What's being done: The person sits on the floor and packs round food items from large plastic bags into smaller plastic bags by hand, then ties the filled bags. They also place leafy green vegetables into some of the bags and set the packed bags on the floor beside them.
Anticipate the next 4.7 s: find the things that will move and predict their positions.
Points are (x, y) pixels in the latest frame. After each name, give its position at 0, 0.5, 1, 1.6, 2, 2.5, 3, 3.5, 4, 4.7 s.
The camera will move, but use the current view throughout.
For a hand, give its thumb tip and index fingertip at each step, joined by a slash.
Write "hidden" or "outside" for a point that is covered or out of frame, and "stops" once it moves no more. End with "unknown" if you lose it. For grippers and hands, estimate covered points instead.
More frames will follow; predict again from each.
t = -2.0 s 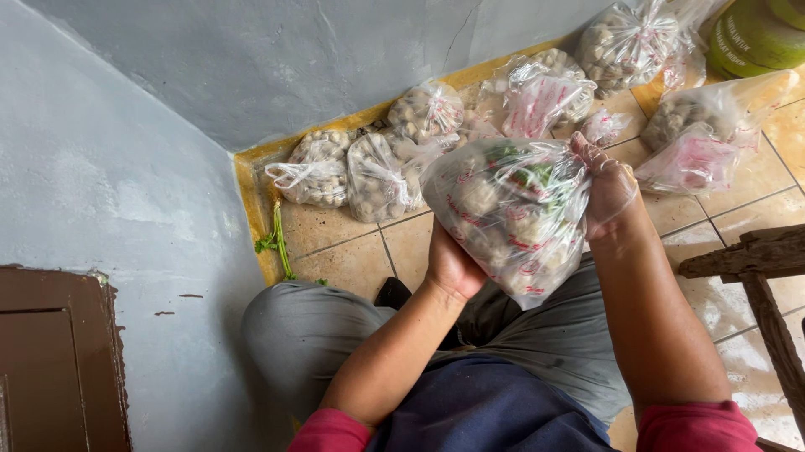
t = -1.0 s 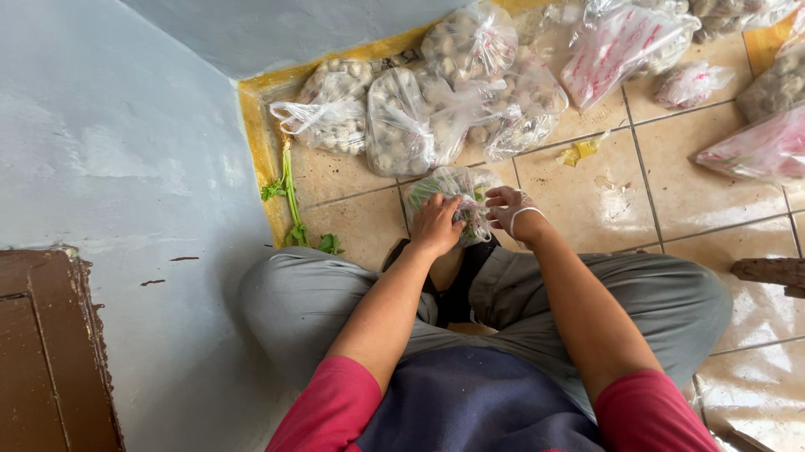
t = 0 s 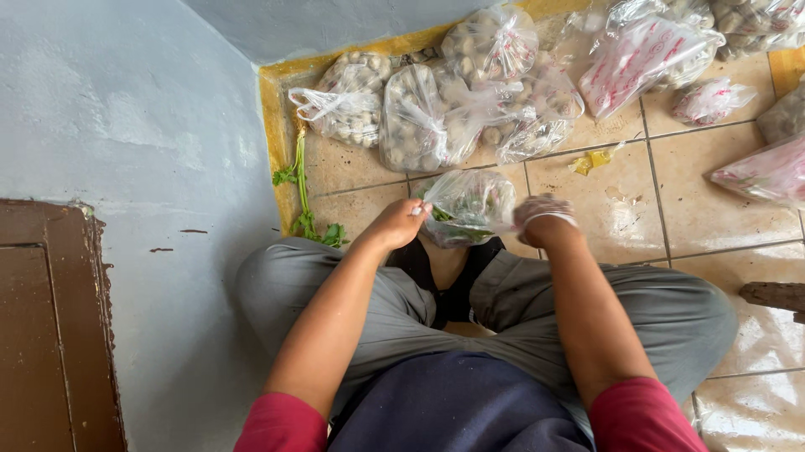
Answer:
bunch of leafy celery: (458, 221) (445, 214) (459, 212) (575, 123) (558, 209) (524, 231) stops
left hand: (430, 208)/(421, 219) (429, 198)/(430, 210) (416, 191)/(424, 183) (428, 198)/(436, 189) (427, 196)/(435, 187) (431, 203)/(443, 200) (450, 224)/(439, 198) (442, 219)/(434, 191) (453, 240)/(465, 224) (447, 214)/(437, 213)
right hand: (525, 237)/(528, 227) (457, 227)/(449, 193) (487, 238)/(476, 212) (580, 173)/(592, 150) (554, 229)/(567, 214) (531, 181)/(530, 187) (488, 231)/(490, 222) (487, 230)/(492, 227) (479, 249)/(474, 250) (461, 231)/(465, 212)

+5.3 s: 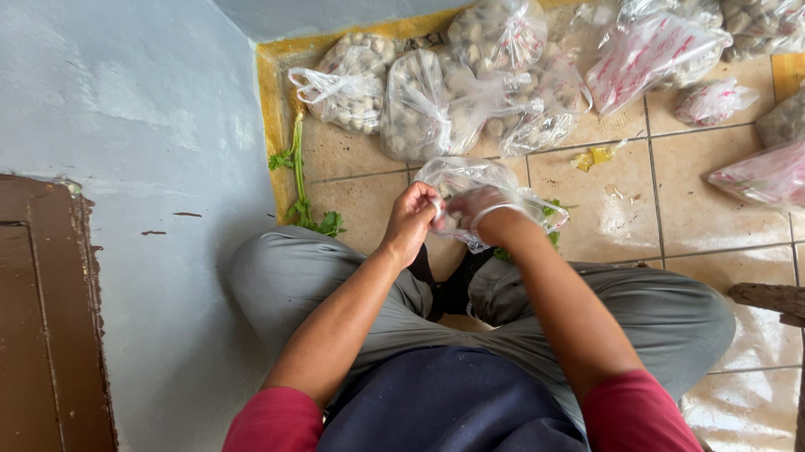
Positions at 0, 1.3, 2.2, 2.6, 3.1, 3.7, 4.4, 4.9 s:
open clear plastic bag of meatballs: (470, 197) (456, 202) (461, 197) (523, 183) (454, 195) (447, 193) (440, 201) (435, 206)
tied clear plastic bag of meatballs: (419, 105) (417, 84) (401, 72) stops
left hand: (441, 199)/(442, 197) (502, 279)/(490, 268) (428, 166)/(421, 151) (515, 135)/(514, 93) (355, 177)/(350, 174) (359, 189)/(365, 178) (413, 212)/(422, 193) (430, 298)/(443, 270)
right hand: (468, 219)/(454, 208) (450, 59)/(435, 50) (475, 174)/(481, 161) (574, 177)/(569, 178) (518, 184)/(514, 183) (434, 215)/(458, 185) (436, 193)/(457, 158) (459, 243)/(481, 210)

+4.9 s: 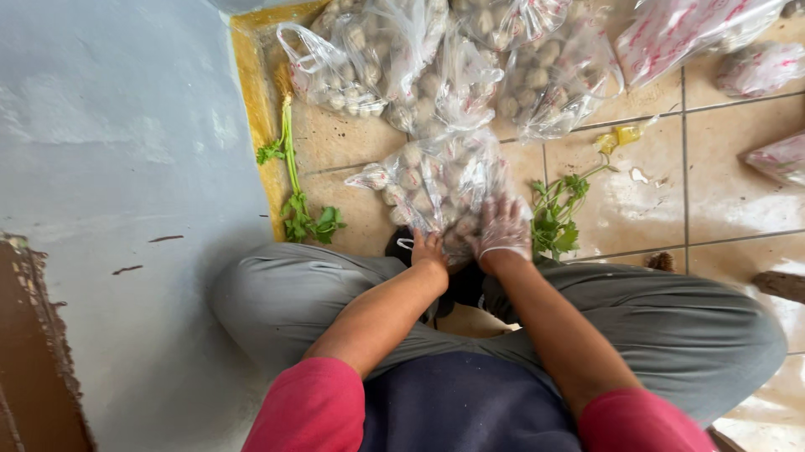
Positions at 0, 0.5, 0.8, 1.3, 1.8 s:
left hand: (437, 284)/(450, 253) (435, 279)/(451, 245) (439, 277)/(459, 244) (431, 297)/(437, 266) (440, 298)/(440, 269)
right hand: (467, 229)/(491, 192) (491, 202)/(510, 188) (491, 207)/(498, 195) (576, 238)/(577, 226) (454, 284)/(451, 265)

